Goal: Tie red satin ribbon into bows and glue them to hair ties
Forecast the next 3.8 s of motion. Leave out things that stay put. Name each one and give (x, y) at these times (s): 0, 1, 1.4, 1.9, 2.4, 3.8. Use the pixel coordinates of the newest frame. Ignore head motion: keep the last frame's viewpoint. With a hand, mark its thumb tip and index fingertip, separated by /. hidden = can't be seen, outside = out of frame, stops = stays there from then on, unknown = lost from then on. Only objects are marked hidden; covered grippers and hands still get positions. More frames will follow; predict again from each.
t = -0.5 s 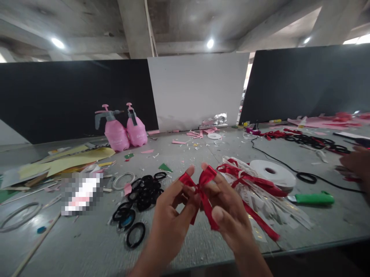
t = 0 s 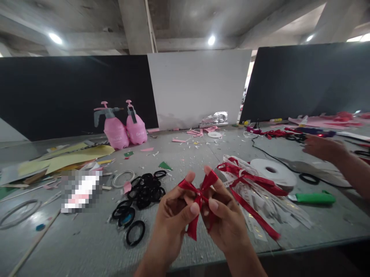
red satin ribbon bow: (199, 195) (208, 196) (197, 205) (198, 212) (198, 203) (193, 164)
left hand: (198, 204)/(191, 176) (192, 210)/(193, 193) (193, 196)/(190, 205) (188, 191)/(189, 207) (194, 196)/(192, 205) (193, 162)/(192, 165)
right hand: (209, 199)/(206, 171) (211, 196)/(209, 199) (196, 207)/(198, 212) (197, 209)/(206, 216) (201, 196)/(203, 212) unknown

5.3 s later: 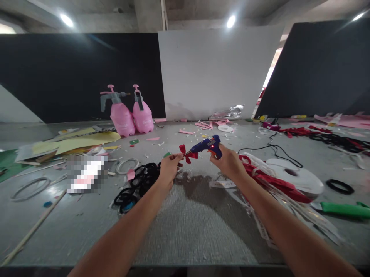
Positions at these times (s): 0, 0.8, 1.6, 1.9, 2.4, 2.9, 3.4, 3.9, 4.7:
red satin ribbon bow: (187, 155) (187, 155) (185, 155) (186, 156) (185, 155) (185, 155) (186, 154) (180, 155) (164, 150)
blue hot glue gun: (208, 145) (209, 145) (209, 145) (209, 145) (367, 22) (276, 110) (239, 146) stops
left hand: (183, 155)/(184, 157) (184, 155)/(185, 157) (183, 155)/(184, 157) (184, 155)/(185, 157) (183, 155)/(184, 157) (183, 154)/(184, 156) (185, 154)/(184, 153) (175, 146)/(175, 147) (158, 142)/(158, 142)
right hand: (213, 154)/(214, 152) (213, 154)/(215, 152) (210, 155)/(214, 152) (211, 155)/(215, 150) (326, 57)/(330, 62) unknown

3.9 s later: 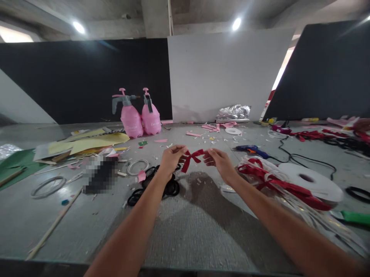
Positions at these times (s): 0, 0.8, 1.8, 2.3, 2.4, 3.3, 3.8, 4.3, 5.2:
red satin ribbon bow: (191, 157) (175, 151) (188, 152) (191, 153) (192, 153) (193, 158) (195, 156) (195, 155) (191, 154)
black elastic hair tie: hidden (188, 171) (190, 159) (193, 160) (193, 160) (194, 166) (197, 166) (193, 164) (191, 162)
left hand: (188, 148)/(187, 149) (169, 143)/(169, 143) (188, 152)/(183, 148) (192, 155)/(186, 148) (191, 153)/(187, 149) (191, 153)/(189, 154) (196, 156)/(195, 155) (194, 156)/(192, 158) (188, 153)/(188, 155)
right hand: (207, 151)/(203, 157) (189, 167)/(187, 167) (191, 157)/(193, 161) (195, 152)/(192, 155) (195, 152)/(193, 155) (194, 157)/(192, 160) (197, 155)/(197, 160) (196, 157)/(195, 160) (194, 163)/(195, 164)

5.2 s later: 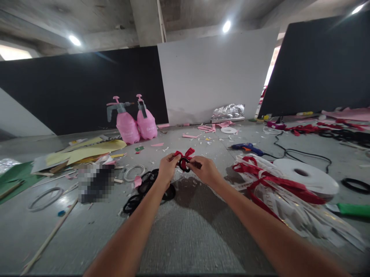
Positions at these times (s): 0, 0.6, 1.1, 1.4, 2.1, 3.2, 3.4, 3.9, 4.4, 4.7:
black elastic hair tie: (185, 165) (185, 166) (189, 164) (190, 163) (192, 165) stops
left hand: (182, 156)/(182, 158) (179, 153)/(179, 155) (185, 155)/(184, 156) (188, 158)/(186, 157) (190, 161)/(187, 155) (189, 161)/(185, 152) (189, 161)/(184, 151) (186, 156)/(186, 161) (191, 162)/(188, 161) (190, 161)/(186, 158)
right hand: (188, 165)/(189, 167) (189, 164)/(189, 167) (192, 160)/(193, 163) (192, 161)/(194, 161) (193, 160)/(193, 164) (192, 161)/(191, 163) (191, 161)/(191, 164) (191, 162)/(191, 163) (192, 162)/(192, 165) (192, 161)/(193, 162)

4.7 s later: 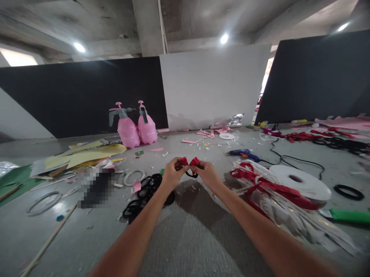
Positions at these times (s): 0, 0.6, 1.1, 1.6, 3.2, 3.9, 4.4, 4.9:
red satin ribbon bow: (189, 162) (190, 163) (191, 162) (185, 150) stops
black elastic hair tie: (192, 171) (191, 170) (188, 168) (183, 153) stops
long red satin ribbon strip: (257, 178) (257, 178) (257, 178) hidden (278, 131) (319, 78) (242, 144) (216, 193)
left hand: (189, 166)/(186, 163) (184, 164)/(182, 160) (179, 158)/(180, 158) (189, 171)/(190, 172) (245, 160)/(237, 145) (271, 191)/(264, 165) (178, 184)/(184, 168) (101, 180)/(101, 177)
right hand: (191, 166)/(192, 166) (192, 164)/(190, 164) (189, 159)/(192, 164) (196, 143)/(197, 143) (296, 83)/(288, 92) outside (260, 102)/(267, 112) (207, 175)/(209, 178)

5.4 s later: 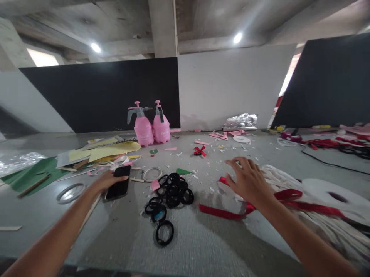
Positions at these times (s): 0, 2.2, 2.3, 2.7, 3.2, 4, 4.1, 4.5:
long red satin ribbon strip: (231, 204) (232, 199) (233, 200) (226, 186) (214, 176) (215, 176) (215, 176) (221, 179)
right hand: (229, 175)/(225, 163) (233, 180)/(227, 181) (232, 188)/(226, 187) (236, 207)/(235, 205) (215, 174)/(216, 178) (218, 173)/(216, 177) (218, 173)/(218, 178) (222, 167)/(216, 180)

